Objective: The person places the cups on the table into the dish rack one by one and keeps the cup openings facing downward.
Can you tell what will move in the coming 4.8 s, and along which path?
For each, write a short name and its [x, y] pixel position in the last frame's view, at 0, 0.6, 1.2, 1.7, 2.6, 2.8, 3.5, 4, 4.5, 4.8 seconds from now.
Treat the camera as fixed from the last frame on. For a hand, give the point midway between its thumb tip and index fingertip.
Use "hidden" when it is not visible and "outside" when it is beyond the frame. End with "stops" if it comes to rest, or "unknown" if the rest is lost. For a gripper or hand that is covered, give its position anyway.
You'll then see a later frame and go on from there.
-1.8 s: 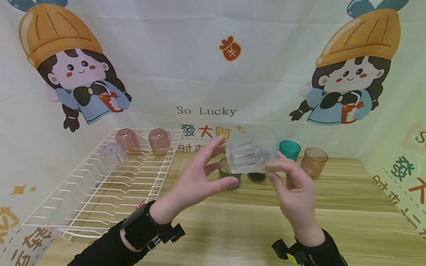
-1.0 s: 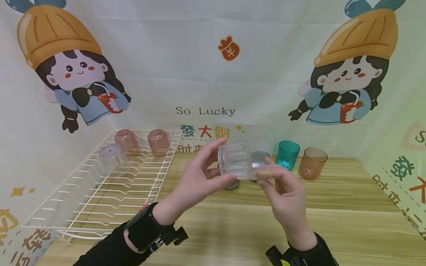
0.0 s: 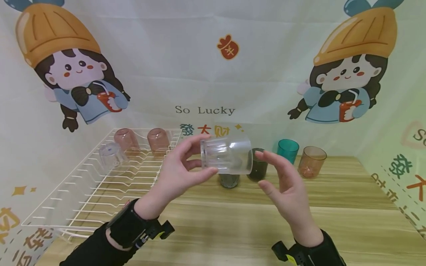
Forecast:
clear faceted cup: [226, 155] [208, 153] [193, 146] [177, 145] [160, 140] [155, 140] [143, 141] [142, 143] [144, 147] [145, 151]
left hand: [209, 153] [192, 150] [179, 145] [166, 142] [153, 136] [149, 135] [138, 134] [138, 136] [140, 141] [143, 143]
right hand: [253, 164] [258, 164] [263, 164] [262, 169] [268, 168] [269, 168] [272, 171] [273, 172] [270, 173] [264, 176]

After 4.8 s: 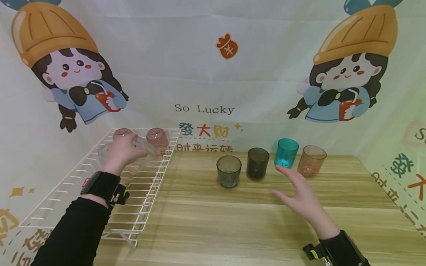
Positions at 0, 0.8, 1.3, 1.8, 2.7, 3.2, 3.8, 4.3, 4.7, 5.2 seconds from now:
left hand: [142, 144] [151, 149] [153, 149] [153, 147] [153, 140] [159, 139] [164, 141] [167, 145] [175, 148] [185, 153]
right hand: [264, 176] [254, 173] [251, 173] [249, 172] [239, 171] [236, 170] [230, 169] [225, 167] [223, 169] [221, 173]

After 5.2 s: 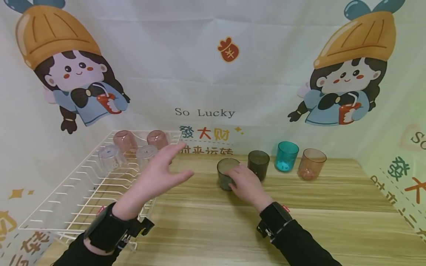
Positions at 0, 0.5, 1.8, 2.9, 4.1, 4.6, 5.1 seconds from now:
smoky gray faceted cup: [228, 174] [230, 175] [237, 159] [231, 155] [229, 157] [222, 156] [206, 155]
left hand: [186, 155] [192, 156] [207, 158] [214, 156] [217, 158] [210, 157] [196, 155]
right hand: [222, 175] [225, 174] [241, 165] [239, 163] [237, 165] [240, 162] [245, 163]

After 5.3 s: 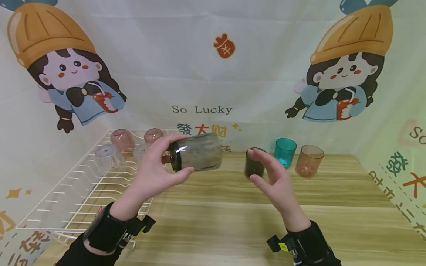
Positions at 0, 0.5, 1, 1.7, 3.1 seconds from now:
smoky gray faceted cup: [195, 153] [177, 151] [161, 153] [142, 158] [119, 175]
left hand: [186, 152] [170, 148] [157, 150] [140, 154] [119, 171]
right hand: [244, 161] [250, 164] [256, 166] [266, 170] [278, 171]

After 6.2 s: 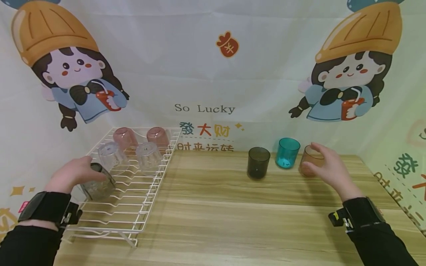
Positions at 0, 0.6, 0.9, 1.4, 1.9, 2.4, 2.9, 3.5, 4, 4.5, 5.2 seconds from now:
translucent amber cup: [311, 160] [311, 160] [311, 160] [311, 160] [311, 161] [312, 161] [315, 162] [314, 160] [307, 154] [293, 150] [273, 149]
left hand: [105, 168] [107, 163] [106, 161] [109, 156] [120, 153] [134, 151] [142, 152] [156, 152] [166, 150] [177, 149] [191, 150]
right hand: [295, 152] [298, 156] [297, 156] [297, 157] [296, 156] [299, 158] [303, 162] [304, 162] [297, 158] [284, 155] [270, 156]

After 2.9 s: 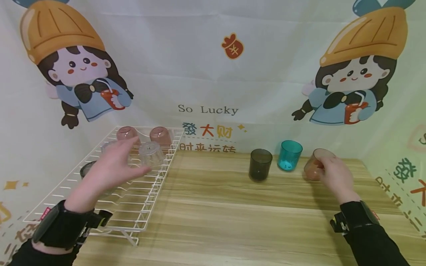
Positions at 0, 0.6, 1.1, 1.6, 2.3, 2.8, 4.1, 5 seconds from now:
translucent amber cup: [317, 165] [316, 163] [309, 157] [295, 152] [276, 151] [262, 152] [239, 163] [232, 163]
left hand: [146, 151] [159, 152] [169, 150] [181, 149] [195, 150] [205, 154] [219, 162] [215, 162]
right hand: [305, 164] [306, 164] [299, 160] [287, 157] [272, 158] [262, 161] [247, 173] [244, 170]

